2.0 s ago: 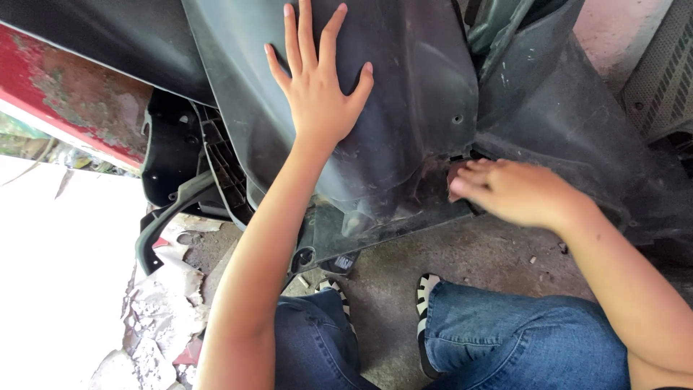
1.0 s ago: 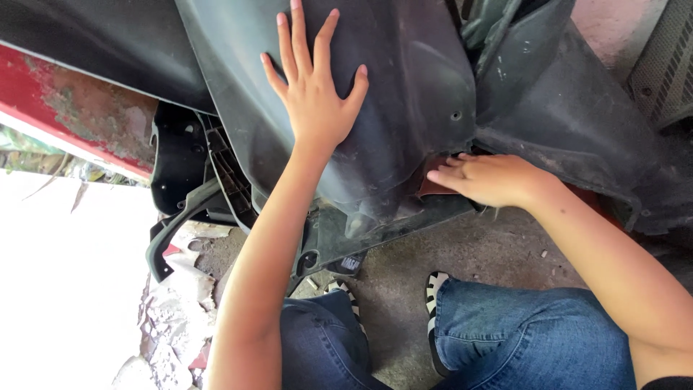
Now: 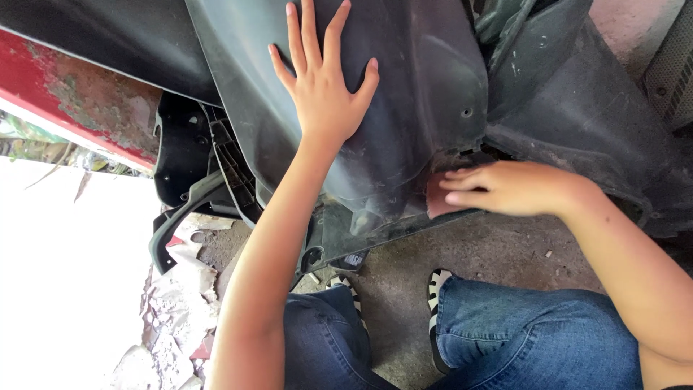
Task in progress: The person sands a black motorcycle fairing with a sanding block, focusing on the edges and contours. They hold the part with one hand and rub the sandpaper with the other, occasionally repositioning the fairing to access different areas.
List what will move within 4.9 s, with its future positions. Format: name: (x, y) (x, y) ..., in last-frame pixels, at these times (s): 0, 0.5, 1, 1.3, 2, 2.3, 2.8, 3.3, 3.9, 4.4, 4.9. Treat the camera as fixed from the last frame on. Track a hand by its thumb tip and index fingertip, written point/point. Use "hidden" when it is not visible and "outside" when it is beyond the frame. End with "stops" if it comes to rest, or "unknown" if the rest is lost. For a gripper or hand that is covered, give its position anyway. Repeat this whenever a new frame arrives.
black motorcycle fairing with flag sticker: (368, 93) (361, 99) (360, 101) (360, 100) (359, 100) (361, 104) (360, 106) (363, 104) (364, 105) stops
reddish-brown sandpaper sheet: (446, 195) (445, 199) (439, 222) (431, 218) (408, 168) (407, 199) (395, 249) (395, 250) (420, 237) (443, 225) (448, 216)
left hand: (372, 63)/(343, 7) (371, 64)/(341, 10) (370, 65)/(341, 13) (369, 65)/(341, 12) (368, 62)/(332, 15) (371, 63)/(334, 19) (371, 63)/(333, 18) (373, 62)/(336, 19) stops
right hand: (449, 202)/(446, 180) (447, 216)/(453, 188) (424, 253)/(443, 202) (426, 260)/(440, 195) (408, 180)/(395, 155) (404, 237)/(395, 195) (418, 257)/(382, 246) (416, 260)/(380, 247) (436, 249)/(408, 238) (458, 238)/(419, 225) (452, 243)/(423, 218)

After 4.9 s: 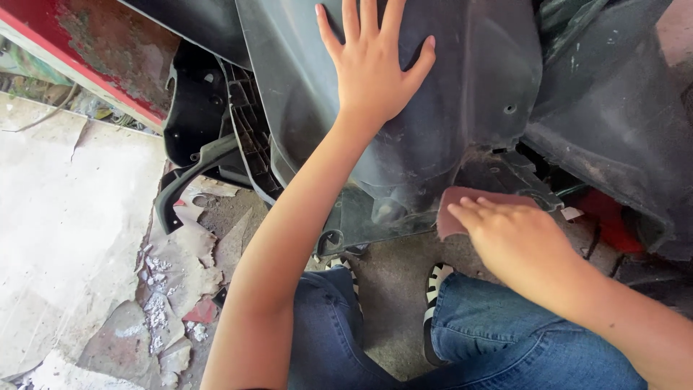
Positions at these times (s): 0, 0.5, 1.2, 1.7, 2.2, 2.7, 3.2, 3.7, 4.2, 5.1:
reddish-brown sandpaper sheet: (476, 211) (413, 240) (418, 234) (403, 239) (369, 211) (361, 205) (362, 208) (356, 221) (362, 196) (354, 236)
right hand: (478, 239)/(449, 210) (430, 258)/(405, 235) (417, 255)/(394, 236) (401, 259)/(376, 241) (346, 239)/(353, 218) (314, 262)/(340, 209) (312, 273)/(343, 215) (329, 258)/(342, 213) (334, 222)/(332, 207) (359, 266)/(343, 239)

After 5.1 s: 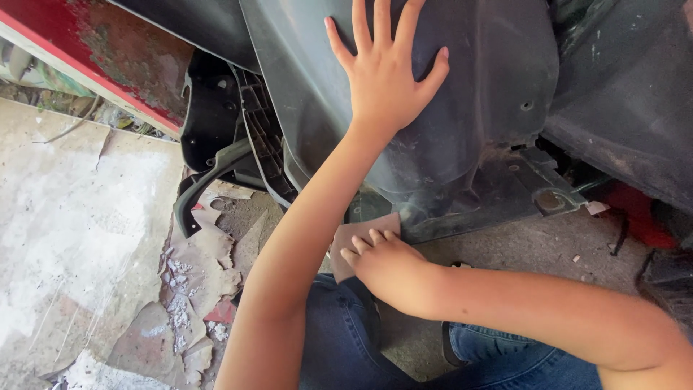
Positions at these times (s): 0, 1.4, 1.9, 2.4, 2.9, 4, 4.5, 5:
reddish-brown sandpaper sheet: (364, 241) (448, 235) (467, 208) (435, 182) (432, 175) (413, 231) (436, 237) (489, 209)
right hand: (369, 270)/(353, 243) (483, 246)/(435, 241) (501, 225)/(446, 219) (439, 191)/(427, 175) (456, 191)/(430, 176) (401, 260)/(387, 230) (445, 251)/(421, 235) (492, 222)/(476, 199)

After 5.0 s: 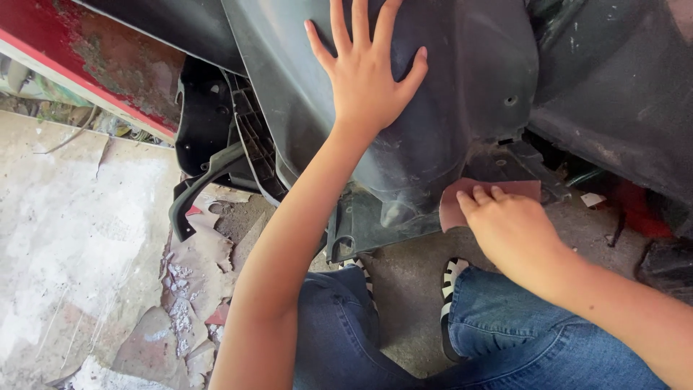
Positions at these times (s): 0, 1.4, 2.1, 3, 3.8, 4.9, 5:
black motorcycle fairing with flag sticker: (403, 82) (404, 84) (406, 87) (392, 59) (357, 83) (392, 87) (399, 89)
reddish-brown sandpaper sheet: (482, 200) (498, 169) (491, 174) (550, 97) (490, 117) (534, 178) (540, 181)
left hand: (420, 50)/outside (419, 55)/outside (422, 59)/outside (373, 41)/outside (252, 74)/(249, 101) (256, 60)/(275, 66) (260, 64)/(278, 65)
right hand: (486, 213)/(468, 191) (480, 189)/(505, 154) (487, 196)/(486, 185) (558, 86)/(533, 88) (495, 111)/(499, 113) (541, 177)/(543, 164) (548, 178)/(550, 166)

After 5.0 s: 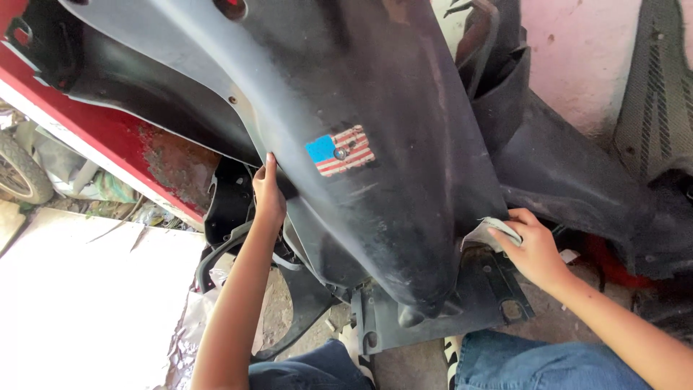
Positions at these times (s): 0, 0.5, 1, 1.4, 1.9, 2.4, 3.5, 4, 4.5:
black motorcycle fairing with flag sticker: (370, 168) (446, 190) (447, 191) (443, 201) (465, 200) (459, 201) (444, 205) stops
reddish-brown sandpaper sheet: (489, 234) (528, 299) (518, 305) (514, 313) (649, 209) (508, 88) (479, 112) (511, 87) (481, 130)
left hand: (270, 155)/(284, 155) (357, 174)/(345, 166) (374, 142)/(311, 116) (457, 77)/(413, 74) (454, 104)/(427, 83) (436, 119)/(401, 87) (398, 121)/(336, 91) stops
right hand: (493, 231)/(496, 222) (532, 298)/(535, 291) (520, 306)/(527, 304) (519, 314)/(524, 311) (670, 204)/(666, 190) (520, 120)/(519, 67) (440, 154)/(468, 85) (458, 151)/(494, 88) (460, 164)/(505, 107)

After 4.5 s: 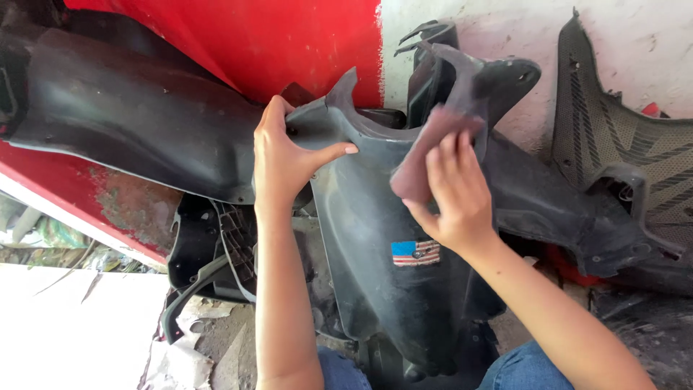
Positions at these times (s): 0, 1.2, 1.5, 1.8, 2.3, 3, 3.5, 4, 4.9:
black motorcycle fairing with flag sticker: (407, 225) (413, 225) (413, 225) (413, 225) (412, 224) (415, 213) (415, 207) (416, 208) (420, 223)
reddish-brown sandpaper sheet: (433, 154) (468, 168) (472, 162) (473, 157) (509, 162) (482, 166) (496, 161) (476, 180) (563, 163)
right hand: (417, 186)/(452, 134) (472, 172)/(464, 150) (474, 172)/(462, 150) (465, 171)/(457, 149) (496, 141)/(510, 141) (464, 179)/(467, 153) (467, 181)/(477, 150) (445, 203)/(469, 161) (599, 144)/(590, 137)

